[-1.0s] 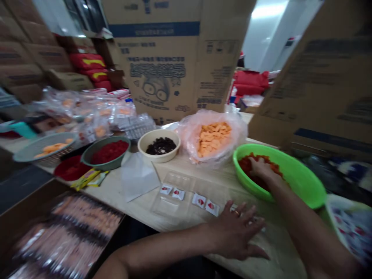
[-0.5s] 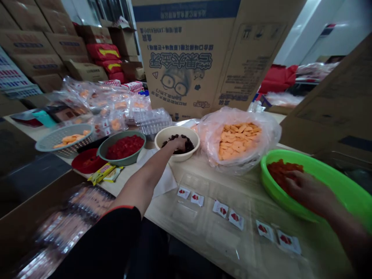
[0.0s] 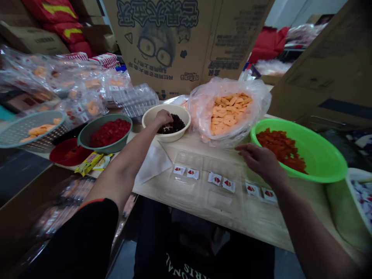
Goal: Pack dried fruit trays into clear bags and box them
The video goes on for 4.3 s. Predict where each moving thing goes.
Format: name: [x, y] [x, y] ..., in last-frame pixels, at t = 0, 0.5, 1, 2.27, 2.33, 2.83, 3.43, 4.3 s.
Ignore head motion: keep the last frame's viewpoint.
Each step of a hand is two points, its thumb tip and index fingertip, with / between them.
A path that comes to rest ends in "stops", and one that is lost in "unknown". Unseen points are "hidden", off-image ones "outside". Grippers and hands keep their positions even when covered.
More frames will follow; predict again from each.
dark dried fruit piece: hidden [191, 153] hidden [196, 162] stops
handful of red-orange dried fruit: hidden hidden hidden hidden hidden [280, 151] [288, 147] [196, 147]
left hand: [174, 122]/[173, 121] [193, 156]/[193, 154] [232, 160]/[231, 162] [269, 180]/[269, 180] [270, 181]/[271, 183] [191, 118]/[191, 114] [185, 175]/[186, 170] [175, 163]/[179, 162]
right hand: [240, 152]/[234, 151] [198, 161]/[197, 164] [225, 155]/[226, 157] [280, 207]/[276, 196] [280, 208]/[275, 197] [280, 155]/[280, 141] [276, 136]/[271, 136] [193, 152]/[189, 149]

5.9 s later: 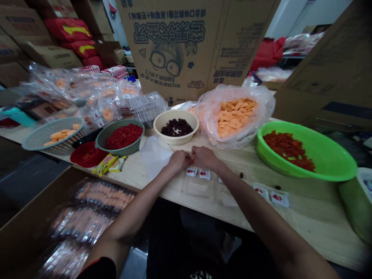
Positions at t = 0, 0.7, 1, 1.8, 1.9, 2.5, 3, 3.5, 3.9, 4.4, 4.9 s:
handful of red-orange dried fruit: hidden hidden hidden [213, 159] [212, 157] [229, 156] [232, 166] [238, 162] [227, 172] [235, 173] [237, 166]
left hand: [189, 161]/[190, 162] [189, 157]/[189, 159] [195, 160]/[197, 160] [206, 166]/[207, 166] [205, 164]/[207, 165] [200, 157]/[199, 160] [200, 165]/[202, 164] [224, 161]/[229, 161] [222, 167]/[220, 167] [223, 165]/[228, 166] [226, 162]/[226, 163]
right hand: [194, 157]/[193, 154] [211, 164]/[208, 160] [209, 168]/[205, 162] [214, 158]/[213, 157] [213, 159]/[212, 157] [228, 157]/[226, 157] [235, 169]/[225, 164] [240, 163]/[233, 163] [230, 175]/[226, 171] [239, 175]/[235, 172] [238, 165]/[233, 161]

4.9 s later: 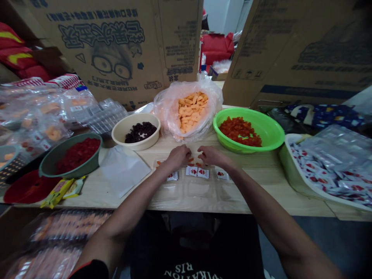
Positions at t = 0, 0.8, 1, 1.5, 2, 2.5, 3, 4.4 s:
handful of red-orange dried fruit: [201, 157] [217, 151] [221, 153] [222, 162] [235, 161] [247, 161] [235, 160] [231, 164]
left hand: [189, 155]/[191, 156] [201, 159]/[200, 160] [206, 163]/[204, 163] [206, 157]/[207, 155] [215, 162]/[216, 163] [219, 164]/[220, 165] [219, 161]/[218, 160] [224, 163]/[225, 164]
right hand: [201, 155]/[198, 153] [213, 150]/[210, 152] [218, 153]/[215, 155] [223, 162]/[217, 161] [235, 159]/[227, 160] [242, 161]/[235, 158] [236, 161]/[227, 159] [245, 161]/[235, 156]

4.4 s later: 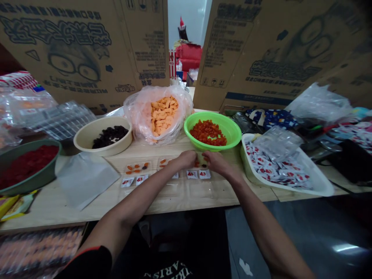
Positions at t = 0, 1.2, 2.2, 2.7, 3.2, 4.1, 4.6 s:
left hand: [194, 163]/[195, 164] [172, 159]/[174, 157] [146, 196]/[147, 178] [140, 192]/[135, 176] [141, 199]/[141, 181] [139, 177]/[141, 165] [162, 111]/[163, 110]
right hand: [211, 160]/[203, 155] [204, 165]/[197, 159] [191, 177]/[190, 164] [167, 186]/[166, 172] [142, 196]/[143, 178] [208, 136]/[204, 135] [171, 112]/[168, 103]

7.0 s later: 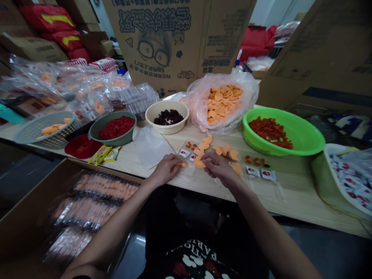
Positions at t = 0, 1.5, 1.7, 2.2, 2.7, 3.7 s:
left hand: [180, 166]/[184, 163] [216, 165]/[216, 164] [224, 184]/[227, 181] [225, 176]/[224, 179] [199, 142]/[200, 135] [255, 196]/[261, 197]
right hand: [203, 159]/[202, 159] [234, 166]/[238, 159] [238, 167]/[235, 163] [237, 171]/[238, 170] [232, 176]/[230, 172] [281, 184]/[276, 185]

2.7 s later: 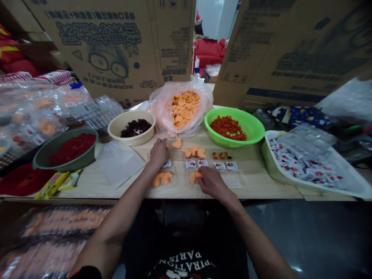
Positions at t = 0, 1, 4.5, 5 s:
left hand: [167, 148]/[167, 141] [221, 188]/[227, 187] unknown
right hand: [200, 175]/[199, 171] [240, 172]/[237, 174] unknown

